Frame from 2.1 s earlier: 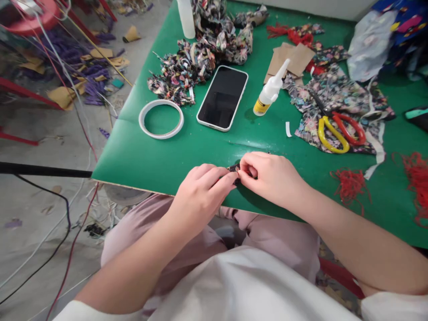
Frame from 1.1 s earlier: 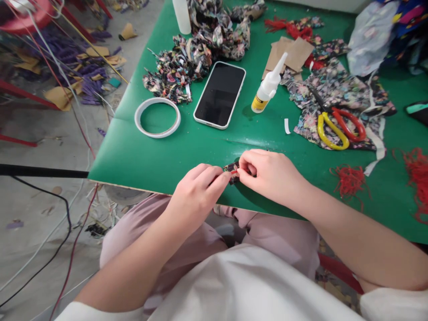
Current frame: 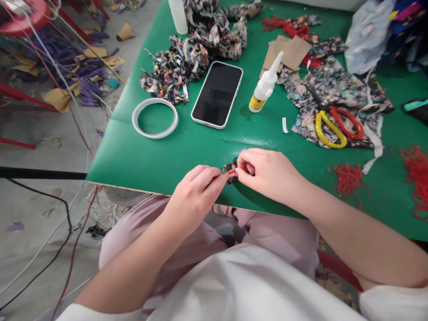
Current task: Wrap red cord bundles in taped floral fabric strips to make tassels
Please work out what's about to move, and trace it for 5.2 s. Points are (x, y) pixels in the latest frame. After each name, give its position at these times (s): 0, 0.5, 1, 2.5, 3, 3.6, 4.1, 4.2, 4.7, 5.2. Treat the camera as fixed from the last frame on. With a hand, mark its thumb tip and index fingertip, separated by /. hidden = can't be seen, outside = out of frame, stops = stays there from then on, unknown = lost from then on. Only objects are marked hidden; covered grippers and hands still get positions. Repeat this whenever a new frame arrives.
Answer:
floral fabric strip with cardboard backing: (231, 170) (232, 171) (232, 171) (232, 170) (233, 170) (235, 170) (242, 168) stops
right hand: (242, 169)/(245, 172) (242, 169)/(244, 172) (242, 169)/(244, 173) (244, 168)/(247, 172) (245, 167)/(247, 171) (248, 166)/(250, 170) (255, 158)/(256, 161) (256, 153)/(253, 156) (247, 180)/(231, 175) (258, 167)/(245, 170)

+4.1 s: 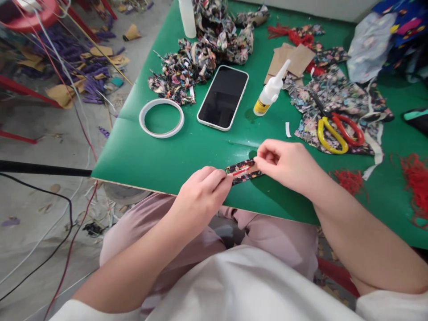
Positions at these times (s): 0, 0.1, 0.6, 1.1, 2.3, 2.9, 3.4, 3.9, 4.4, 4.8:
red cord bundle: (239, 172) (238, 173) (233, 175) (238, 174) (232, 175) (234, 176) (231, 177) (234, 176) (236, 174) (238, 174)
right hand: (258, 160)/(260, 163) (260, 156)/(257, 159) (250, 181)/(234, 176) (261, 170)/(248, 172) (250, 178)/(238, 175) (251, 175)/(237, 174) (247, 177)/(232, 176) (251, 175)/(237, 175) (259, 170)/(249, 173) (261, 167)/(252, 171)

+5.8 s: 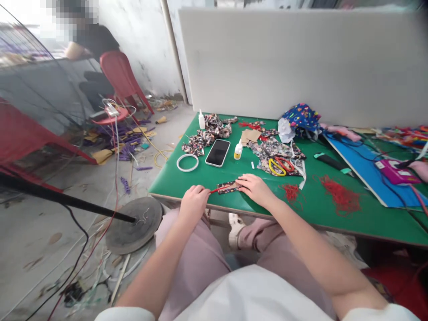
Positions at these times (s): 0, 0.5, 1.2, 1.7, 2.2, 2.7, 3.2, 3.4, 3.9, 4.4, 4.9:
floral fabric strip with cardboard backing: (228, 187) (235, 187) (236, 187) (240, 189) stops
red cord bundle: (217, 191) (221, 188) (222, 188) (232, 187) stops
white tape roll: (188, 162) (188, 162) (189, 162) (227, 172) (248, 170) (249, 172) (252, 172) (252, 172) (248, 180) stops
left hand: (211, 192)/(211, 192) (212, 190)/(212, 190) (188, 171)/(190, 167) (229, 183)/(227, 182) (253, 185)/(254, 185) (253, 183)/(254, 185) (254, 183)/(256, 184) (256, 184)/(256, 184) (254, 183)/(251, 181) (254, 184)/(256, 183) (254, 182)/(255, 181)
right hand: (240, 188)/(236, 181) (247, 189)/(244, 183) (254, 187)/(248, 181) (252, 189)/(250, 172) (263, 180)/(261, 176) (260, 180)/(265, 183) (267, 183)/(269, 189) (268, 182)/(269, 188) (261, 181)/(260, 177) (260, 184)/(258, 185) (262, 183)/(257, 179)

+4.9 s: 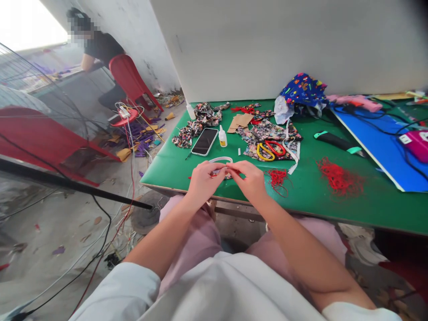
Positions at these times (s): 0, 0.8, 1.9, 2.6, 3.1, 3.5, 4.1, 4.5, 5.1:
white tape roll: (221, 165) (225, 162) (181, 162) stops
short piece of white tape: hidden (241, 151) (240, 162) (210, 175) stops
left hand: (224, 168)/(228, 167) (227, 164)/(229, 165) (187, 166)/(189, 165) (205, 176)/(208, 176) stops
right hand: (230, 169)/(226, 165) (237, 165)/(238, 155) (245, 160)/(246, 163) (211, 170)/(213, 174) (211, 171)/(213, 175) (210, 171)/(214, 174) (210, 172)/(213, 174) (211, 173)/(213, 176) (211, 175)/(212, 175)

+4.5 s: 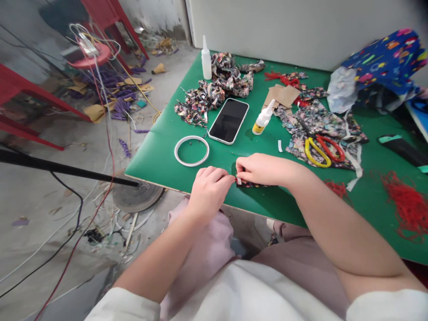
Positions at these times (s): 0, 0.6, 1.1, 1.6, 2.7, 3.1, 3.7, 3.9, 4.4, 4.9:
floral fabric strip with cardboard backing: (251, 184) (251, 184) (251, 184) (240, 179) (241, 181) (241, 182) (249, 185) stops
right hand: (241, 176)/(242, 179) (242, 180)/(242, 179) (240, 180)/(243, 179) (240, 181)/(244, 180) (248, 182)/(250, 186) (246, 180)/(251, 183) (243, 178)/(244, 182) (243, 176)/(243, 181) (242, 177)/(243, 181) (239, 176)/(243, 180)

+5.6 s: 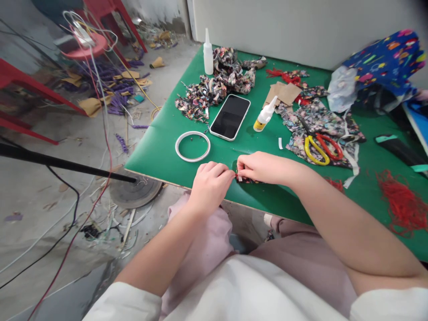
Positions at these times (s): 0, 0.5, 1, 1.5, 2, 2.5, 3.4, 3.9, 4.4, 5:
floral fabric strip with cardboard backing: (250, 180) (250, 180) (250, 180) (250, 180) (241, 177) (241, 176) (271, 184) (263, 182) stops
red cord bundle: (237, 176) (237, 176) (237, 176) (237, 175) (237, 175) (237, 174) (251, 177) stops
left hand: (234, 176)/(234, 177) (235, 176)/(234, 177) (235, 177)/(234, 177) (235, 177)/(234, 177) (235, 176)/(234, 177) (235, 176)/(234, 176) (242, 175)/(239, 176) stops
right hand: (240, 174)/(243, 176) (241, 175)/(243, 177) (240, 174)/(244, 171) (243, 174)/(243, 175) (242, 172)/(243, 176) (240, 177)/(243, 176) (278, 185)/(271, 183) (260, 184)/(253, 176) stops

